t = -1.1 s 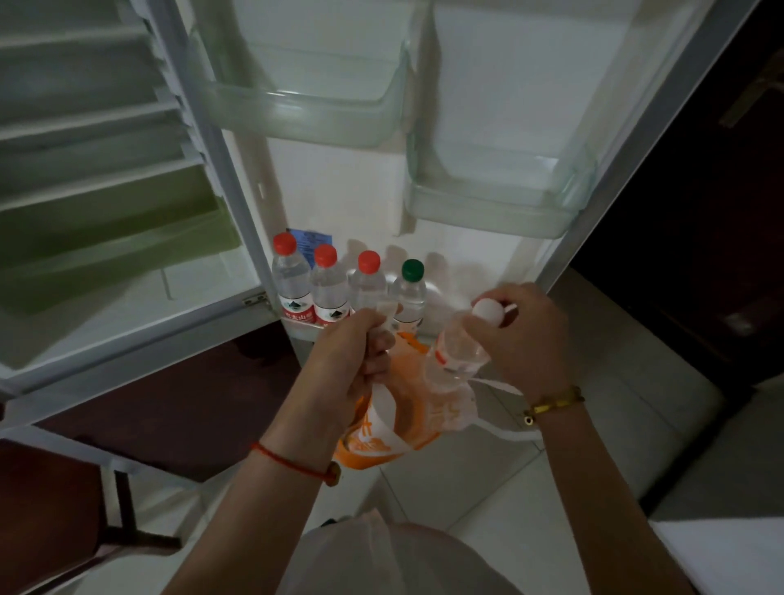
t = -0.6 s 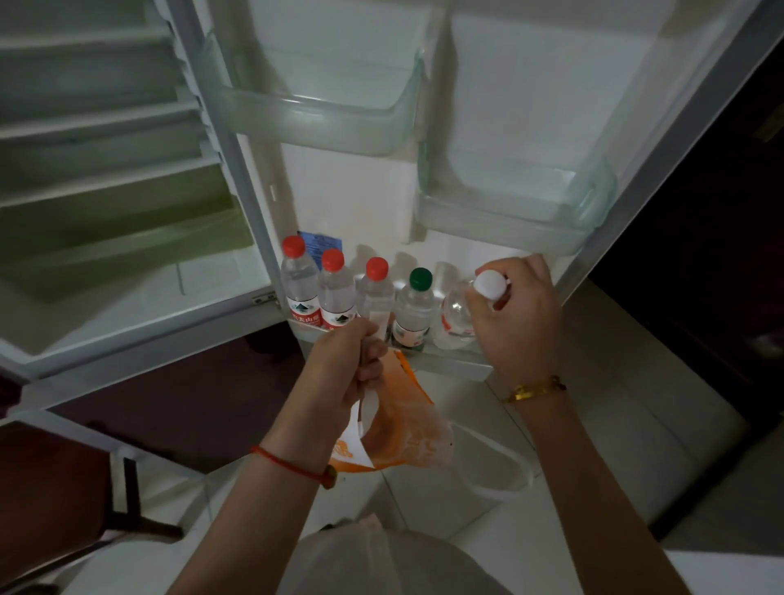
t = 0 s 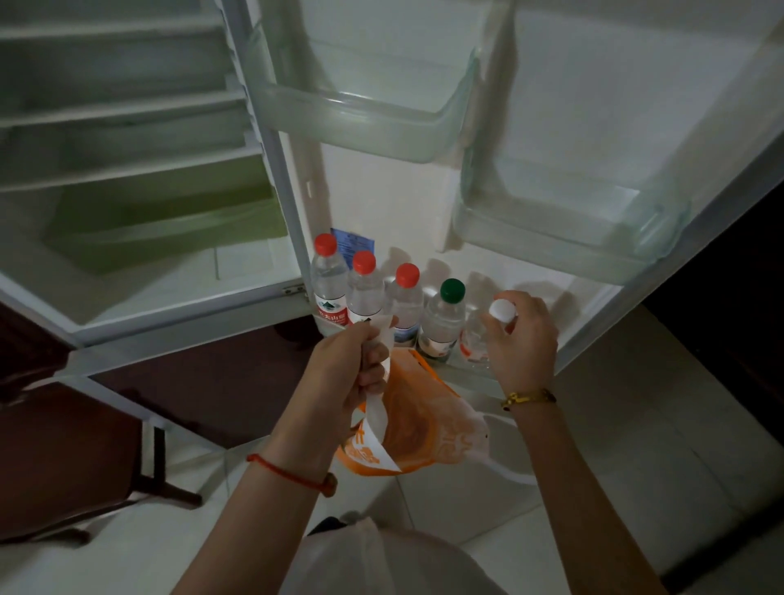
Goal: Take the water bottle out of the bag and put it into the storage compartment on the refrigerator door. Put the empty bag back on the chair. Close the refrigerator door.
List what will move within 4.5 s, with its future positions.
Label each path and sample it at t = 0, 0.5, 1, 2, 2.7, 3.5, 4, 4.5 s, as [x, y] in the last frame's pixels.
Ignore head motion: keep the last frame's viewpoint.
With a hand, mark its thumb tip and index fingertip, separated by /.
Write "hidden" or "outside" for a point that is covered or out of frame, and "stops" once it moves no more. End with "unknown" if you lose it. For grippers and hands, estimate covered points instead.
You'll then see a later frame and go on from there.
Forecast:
orange bag with white handles: [410, 420] [363, 418] [271, 446] [30, 473] [75, 434] stops
left hand: [379, 329]/[395, 333] [297, 351]/[315, 351] [86, 393]/[116, 395] outside outside [4, 361]/[23, 327] [214, 373]/[224, 332] [445, 397]/[445, 347]
right hand: [487, 315]/[497, 305] [394, 341]/[395, 340] [235, 390]/[234, 394] [4, 422]/[7, 421] [10, 409]/[17, 405] [118, 391]/[141, 365] [332, 410]/[355, 383] [559, 408]/[576, 380]

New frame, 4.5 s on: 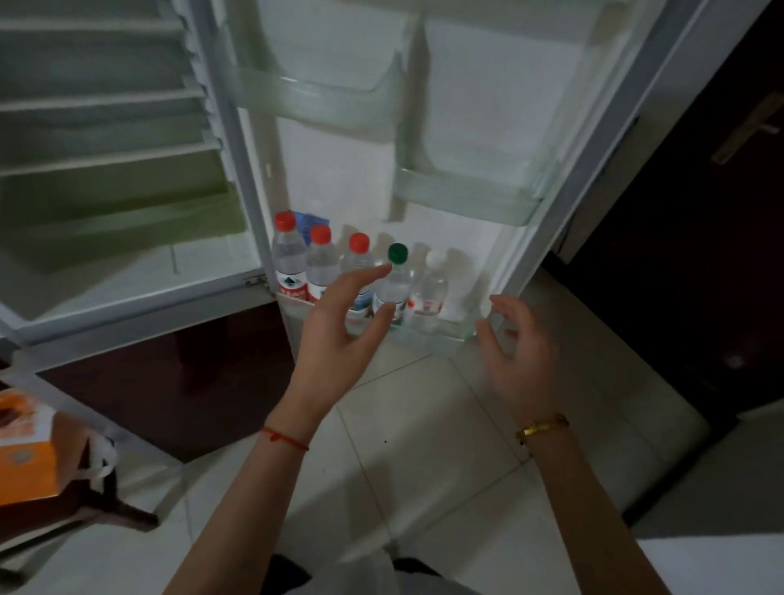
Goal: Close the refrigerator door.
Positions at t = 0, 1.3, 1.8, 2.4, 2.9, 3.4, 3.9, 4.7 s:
upper refrigerator door: [423, 135] [389, 79] [376, 79] [373, 125] [275, 191] [53, 141] [1, 104] outside
left hand: [389, 305]/[387, 269] [526, 252]/[526, 209] [599, 293]/[608, 235] [539, 419]/[551, 349] [343, 590]/[309, 494] outside outside outside
right hand: [480, 322]/[491, 301] [552, 242]/[588, 209] [595, 268]/[623, 232] [558, 354]/[569, 327] [373, 510]/[368, 452] [51, 544]/outside outside outside

